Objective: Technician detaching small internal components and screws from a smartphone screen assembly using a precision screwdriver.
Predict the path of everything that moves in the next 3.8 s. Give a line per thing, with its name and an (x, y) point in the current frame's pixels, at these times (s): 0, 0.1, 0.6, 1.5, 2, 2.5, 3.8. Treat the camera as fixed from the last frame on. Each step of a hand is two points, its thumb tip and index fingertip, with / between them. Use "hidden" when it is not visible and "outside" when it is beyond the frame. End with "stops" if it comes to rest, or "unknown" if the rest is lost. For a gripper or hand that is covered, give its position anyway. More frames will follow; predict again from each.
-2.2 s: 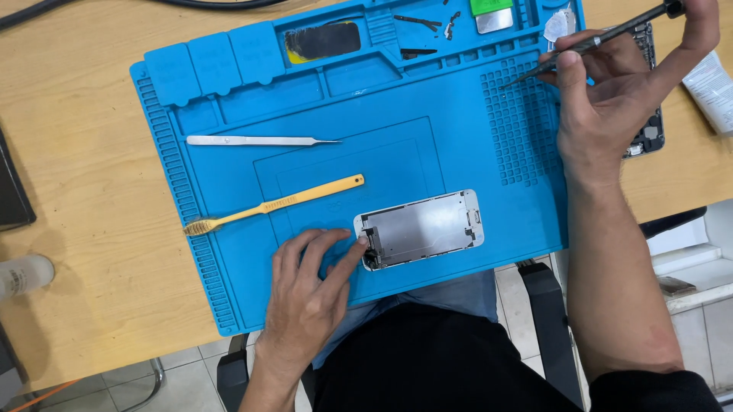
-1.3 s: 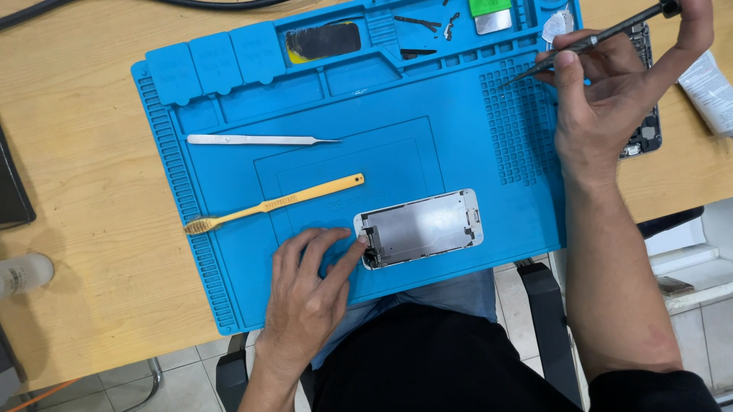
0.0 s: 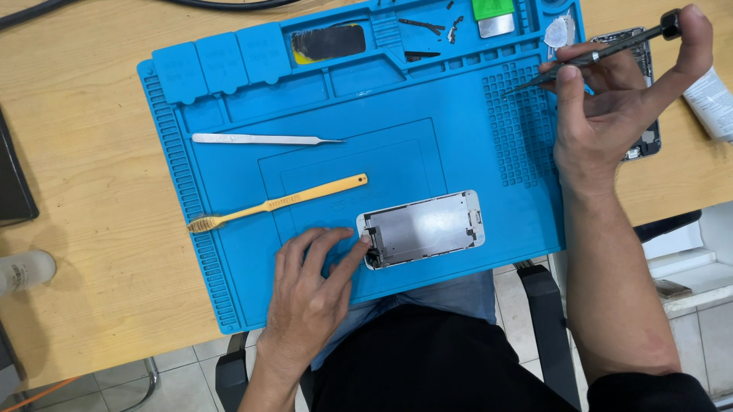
dark metal precision screwdriver: (597, 56) (597, 56) (416, 227) (373, 241) (366, 236) (362, 237) (369, 231)
left hand: (345, 261)/(366, 238) (345, 261)/(366, 239) (343, 254)/(357, 242) stops
right hand: (572, 56)/(683, 26) (572, 55)/(684, 26) (409, 227)/(456, 232) (376, 247)/(388, 253) (369, 248)/(387, 248) (365, 249)/(378, 248) (373, 237)/(374, 231)

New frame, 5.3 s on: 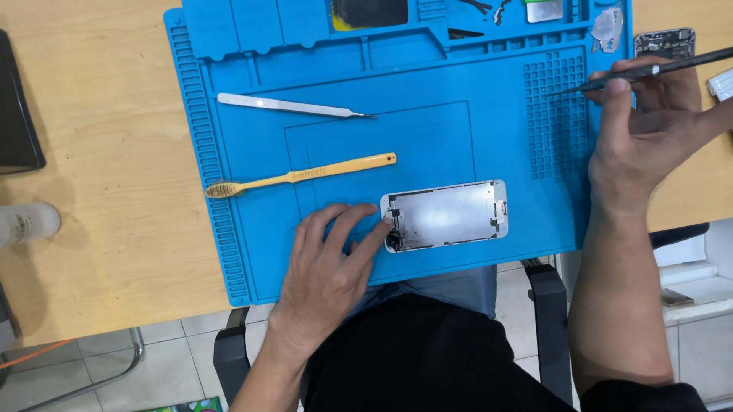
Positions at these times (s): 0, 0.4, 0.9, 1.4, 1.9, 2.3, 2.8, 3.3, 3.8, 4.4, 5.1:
dark metal precision screwdriver: (655, 70) (648, 65) (555, 187) (490, 231) (494, 240) (481, 241) (475, 238) (479, 233) stops
left hand: (365, 239)/(387, 220) (368, 241)/(388, 221) (368, 245)/(380, 221) (395, 254)/(391, 239) (392, 249)/(385, 244) (393, 252)/(385, 243) stops
right hand: (622, 73)/(708, 57) (616, 68)/outside (517, 195)/(638, 182) (468, 238)/(565, 227) (471, 245)/(572, 241) (458, 246)/(553, 241) (455, 242)/(540, 235) (459, 239)/(550, 229) (459, 237)/(550, 227) (460, 240)/(552, 228) (462, 243)/(557, 228)

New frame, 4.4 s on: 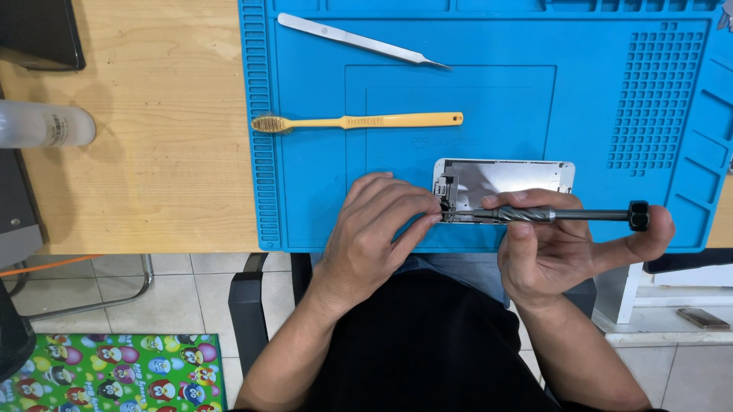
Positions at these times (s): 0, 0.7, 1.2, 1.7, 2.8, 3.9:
dark metal precision screwdriver: (550, 215) (552, 214) (521, 239) (505, 222) (463, 226) (469, 202)
left hand: (438, 218)/(437, 207) (441, 219)/(441, 206) (424, 209)/(453, 189) (421, 210)/(453, 194) (393, 206)/(421, 183) (426, 215)/(437, 179)
right hand: (519, 219)/(646, 220) (519, 222)/(649, 220) (495, 233)/(500, 212) (484, 219)/(557, 249) (450, 230)/(498, 240) (451, 219)/(475, 223)

